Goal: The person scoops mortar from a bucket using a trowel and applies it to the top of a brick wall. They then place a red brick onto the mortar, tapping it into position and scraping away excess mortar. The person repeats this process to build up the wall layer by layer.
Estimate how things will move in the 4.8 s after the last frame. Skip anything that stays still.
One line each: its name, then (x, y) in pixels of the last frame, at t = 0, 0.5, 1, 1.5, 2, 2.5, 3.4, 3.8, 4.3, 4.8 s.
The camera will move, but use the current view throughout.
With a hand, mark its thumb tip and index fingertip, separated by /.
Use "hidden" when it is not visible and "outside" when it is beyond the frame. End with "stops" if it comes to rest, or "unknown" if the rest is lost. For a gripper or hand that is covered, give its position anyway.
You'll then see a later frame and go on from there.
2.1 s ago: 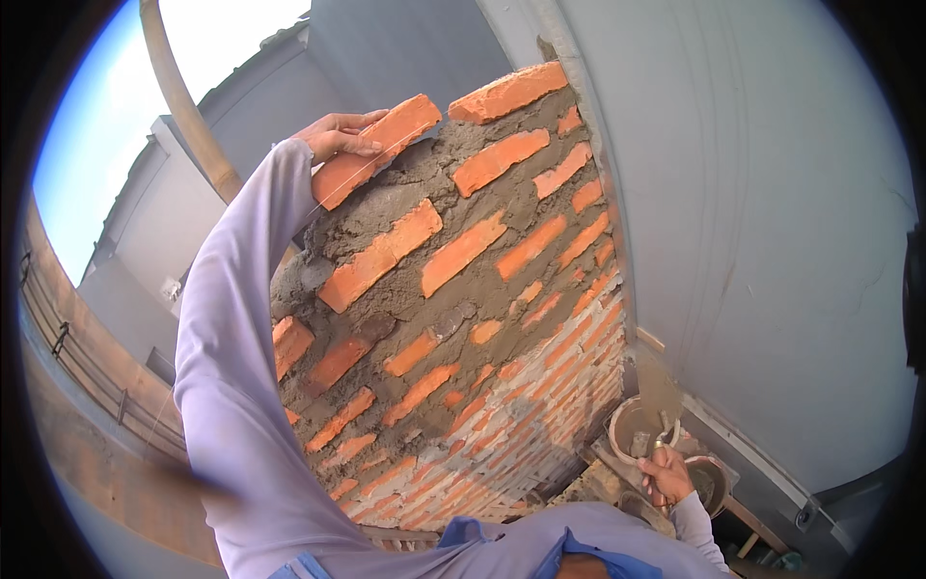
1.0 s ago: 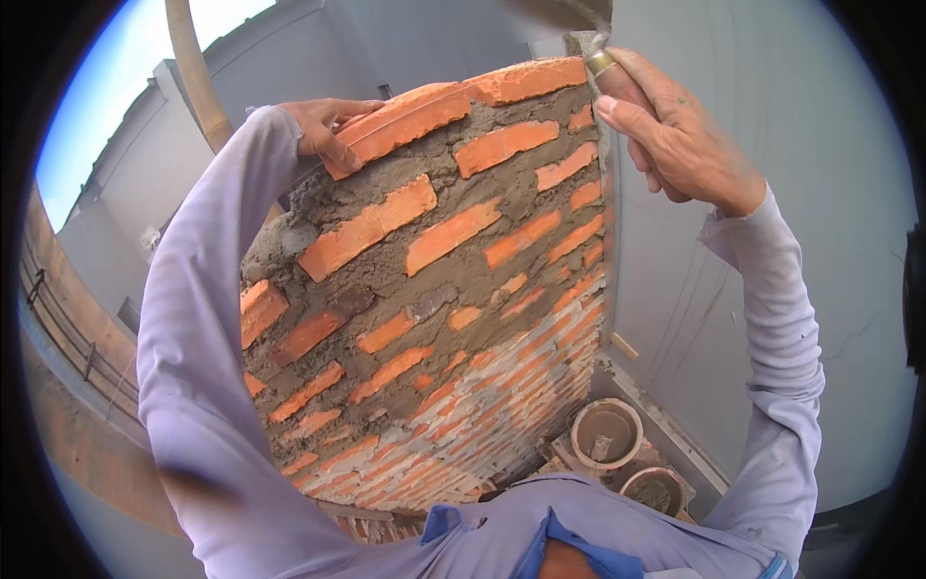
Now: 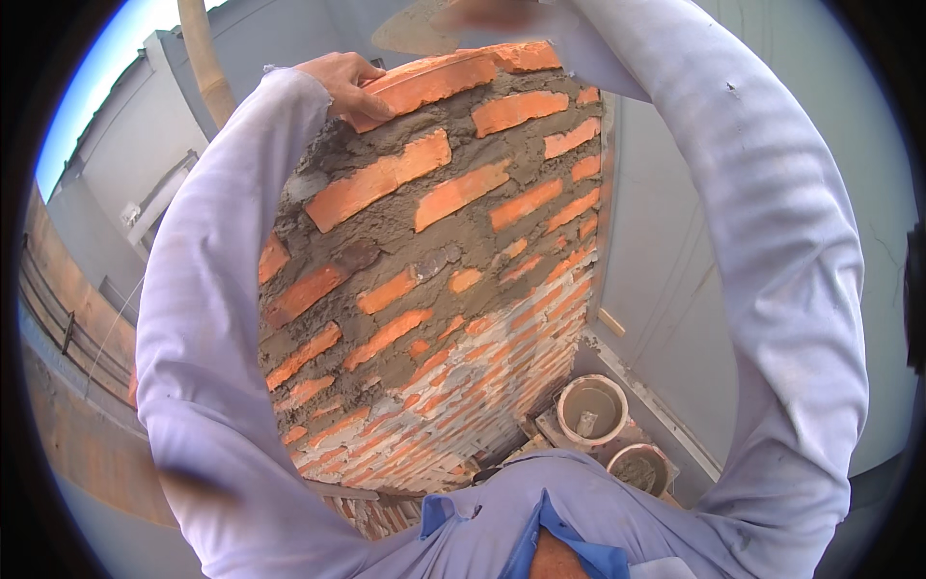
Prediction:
steel masonry trowel: (431, 26) (422, 22) hidden hidden hidden hidden hidden hidden hidden (484, 140)
left hand: (380, 120)/(386, 83) (392, 112)/(394, 83) (384, 110)/(390, 81) (374, 127)/(367, 82) (384, 131)/(362, 102) (378, 122)/(356, 93) (376, 118)/(349, 104) (372, 122)/(361, 99) (379, 115)/(352, 96) (355, 64)/(343, 63)
right hand: (476, 20)/(497, 26) (484, 24)/(505, 21) (467, 4)/(504, 18) (437, 3)/(468, 8) (429, 18)/(464, 24) (445, 7)/(470, 10) (421, 30)/(454, 29) (419, 33)/(455, 27) (447, 14)/(489, 14) (560, 193)/(572, 189)

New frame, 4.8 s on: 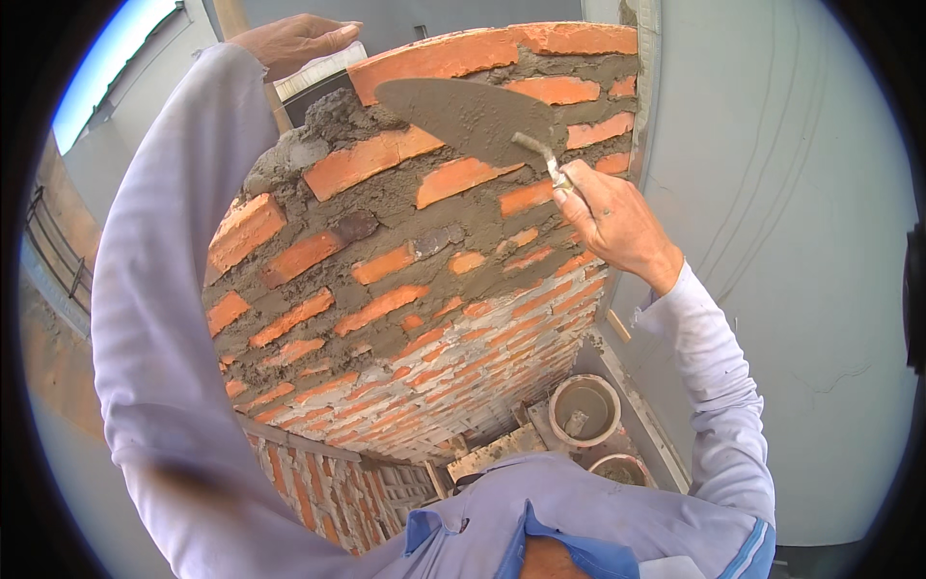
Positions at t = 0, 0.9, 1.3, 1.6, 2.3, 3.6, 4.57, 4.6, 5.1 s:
steel masonry trowel: (485, 126) (481, 251) (389, 236) (527, 425) hidden hidden (613, 510) (616, 507) (626, 501)
left hand: (357, 37)/(353, 34) (399, 15)/(382, 29) outside (160, 373)/(230, 266) (560, 486)/(551, 477) (585, 499)/(594, 490) (595, 495)/(599, 485) stops
right hand: (560, 193)/(575, 189) (513, 301)/(508, 311) (408, 306)/(401, 322) (536, 472)/(542, 474) (629, 510)/(637, 505) (621, 543)/(621, 541) (618, 528)/(608, 533) (618, 525)/(609, 532) (632, 513)/(624, 526)

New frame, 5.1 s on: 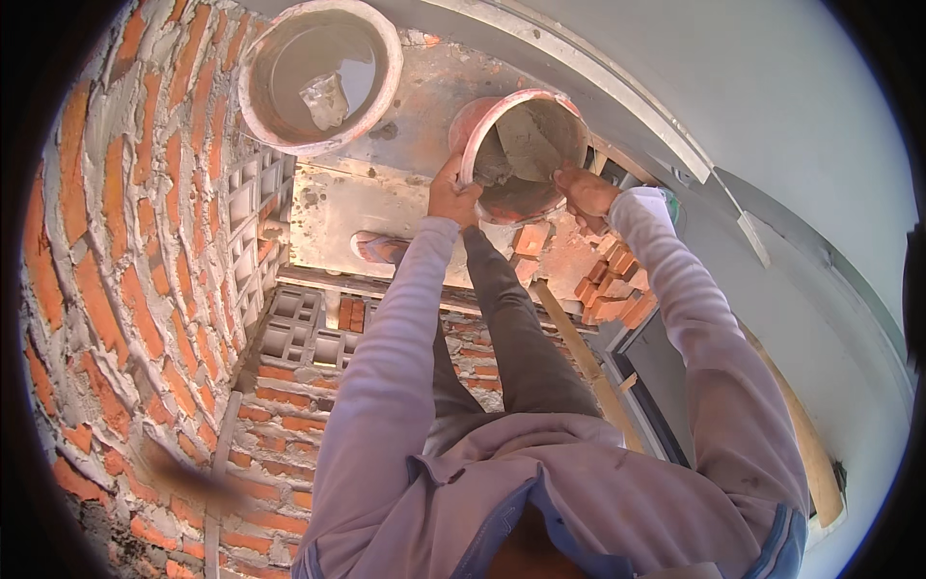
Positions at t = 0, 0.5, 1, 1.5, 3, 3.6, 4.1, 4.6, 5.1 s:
steel masonry trowel: (532, 151) (554, 188) (333, 454) (296, 569) hidden hidden outside outside outside
red mortar bucket with wire handle: (519, 155) (498, 207) outside outside (240, 553) outside outside hidden outside
left hand: (479, 179)/(476, 152) (452, 208)/(449, 220) (285, 548)/(304, 558) outside (259, 527)/(260, 528) (257, 561)/(256, 560) outside outside outside
right hand: (559, 171)/(560, 196) (596, 238)/(601, 215) (425, 466)/(419, 442) outside/(332, 563) unknown

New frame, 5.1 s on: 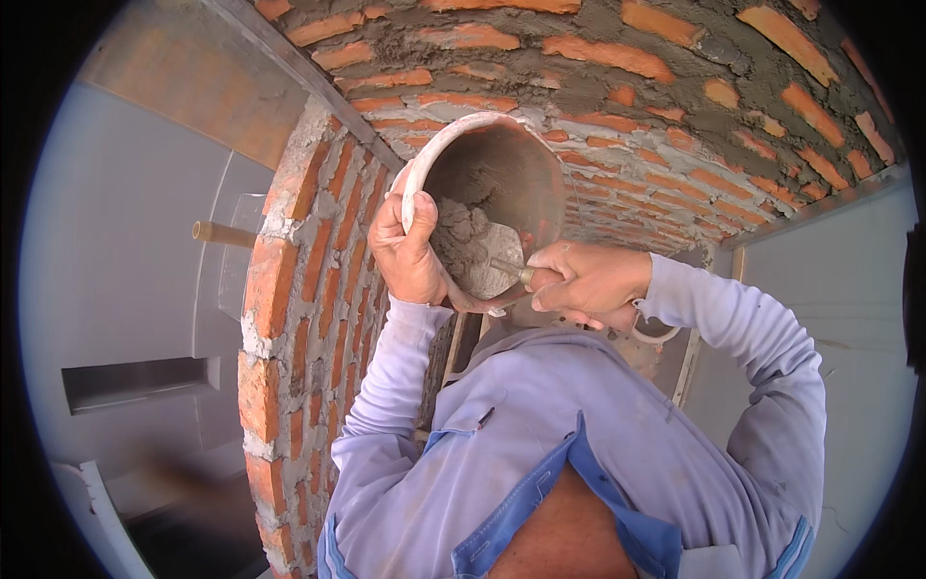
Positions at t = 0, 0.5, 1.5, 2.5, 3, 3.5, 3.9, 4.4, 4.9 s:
steel masonry trowel: (493, 261) (466, 52) hidden outside outside (485, 114) (527, 131) (572, 179) (520, 256)
red mortar bucket with wire handle: (483, 211) (409, 168) (414, 143) (421, 153) (415, 145) (446, 159) (487, 192) (522, 221) (531, 227)
left hand: (421, 193)/(420, 224) (334, 182)/(348, 171) (347, 146)/(355, 141) (360, 140)/(371, 137) (353, 134)/(362, 132) (384, 110)/(387, 123) (441, 131)/(424, 161) (482, 161)/(461, 194) (483, 190)/(459, 224)
right hand: (540, 307)/(551, 304) (612, 70)/(602, 86) unknown

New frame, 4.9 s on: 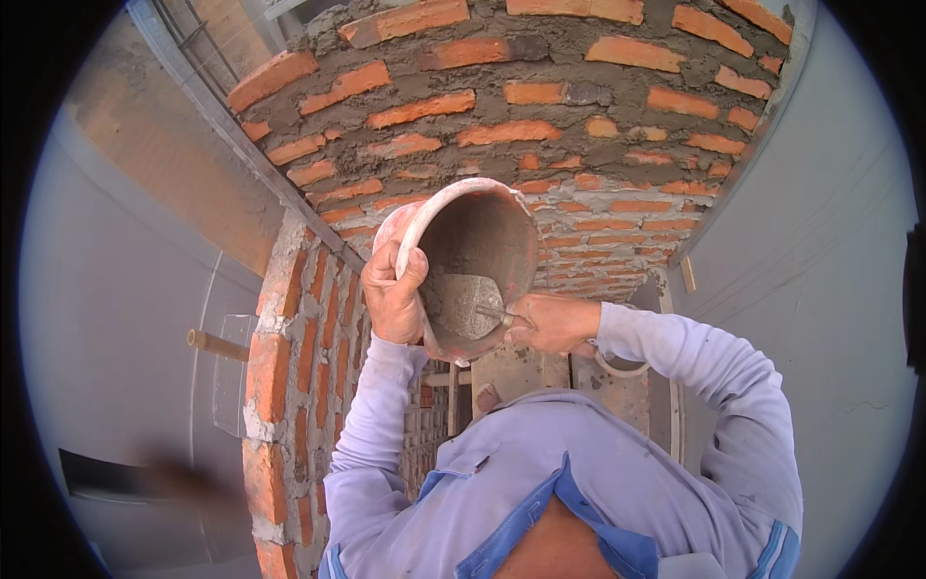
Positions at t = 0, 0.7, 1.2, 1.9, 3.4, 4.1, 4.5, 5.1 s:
steel masonry trowel: (469, 305) (455, 5) outside outside (491, 202) (501, 225) (481, 300) (417, 184)
red mortar bucket with wire handle: (462, 268) (409, 174) (444, 140) (448, 152) (467, 231) (484, 255) (468, 265) (403, 209)
left hand: (421, 248)/(411, 277) (309, 177)/(329, 163) (341, 133)/(361, 127) (359, 132)/(377, 132) (407, 182)/(406, 200) (454, 198)/(445, 219) (422, 225)/(405, 258) (316, 217)/(331, 211)
right hand: (512, 336)/(527, 330) outside/(556, 12) outside (519, 9)/(548, 17) (567, 239)/(563, 221) (559, 260)/(554, 257) (534, 324)/(556, 322) (492, 180)/(503, 210)

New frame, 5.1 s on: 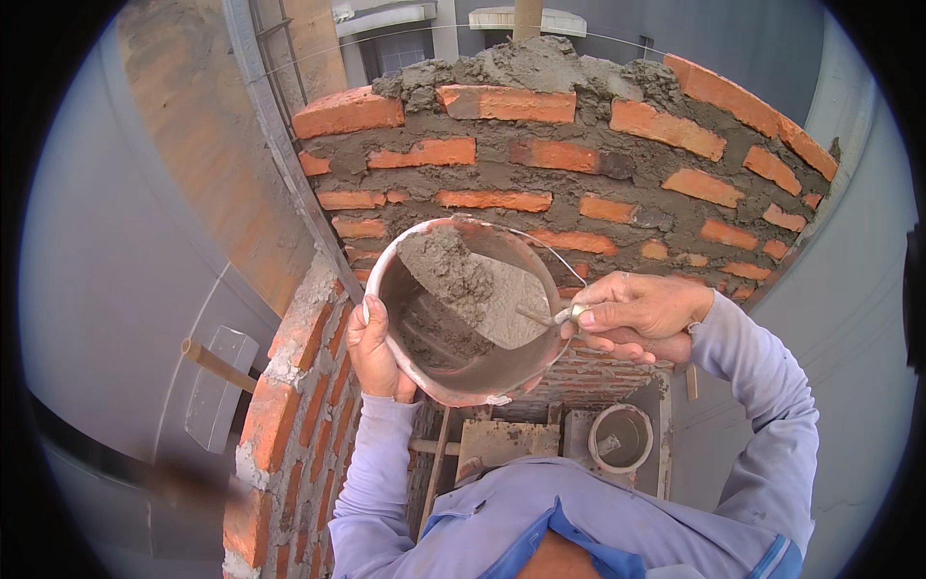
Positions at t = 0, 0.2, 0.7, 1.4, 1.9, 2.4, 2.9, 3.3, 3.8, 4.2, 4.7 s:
steel masonry trowel: (501, 301) (511, 80) (471, 25) (519, 111) (455, 282) (494, 388) (471, 329) (448, 356) (454, 337) (423, 308) (467, 299)
red mortar bucket with wire handle: (466, 311) (446, 282) (434, 263) (435, 270) (451, 322) (473, 363) (473, 371) (456, 351) (430, 342) (421, 324) (438, 328)
left hand: (370, 297)/(388, 293) (358, 266)/(375, 263) (354, 245)/(365, 247) (362, 247)/(372, 253) (385, 277)/(393, 285) (409, 320)/(415, 332) (400, 331)/(406, 342) (398, 314)/(398, 331) (379, 313)/(386, 320) (373, 302)/(377, 292) (422, 290)/(407, 311)
right hand: (581, 319)/(577, 344) (611, 82)/(608, 128) (555, 39)/(569, 31) (575, 148)/(591, 175) (520, 326)/(519, 307) (570, 400)/(556, 374) (545, 376)/(538, 349) (525, 389)/(520, 367) (524, 367)/(515, 336) (495, 353)/(489, 327) (499, 353)/(500, 336)

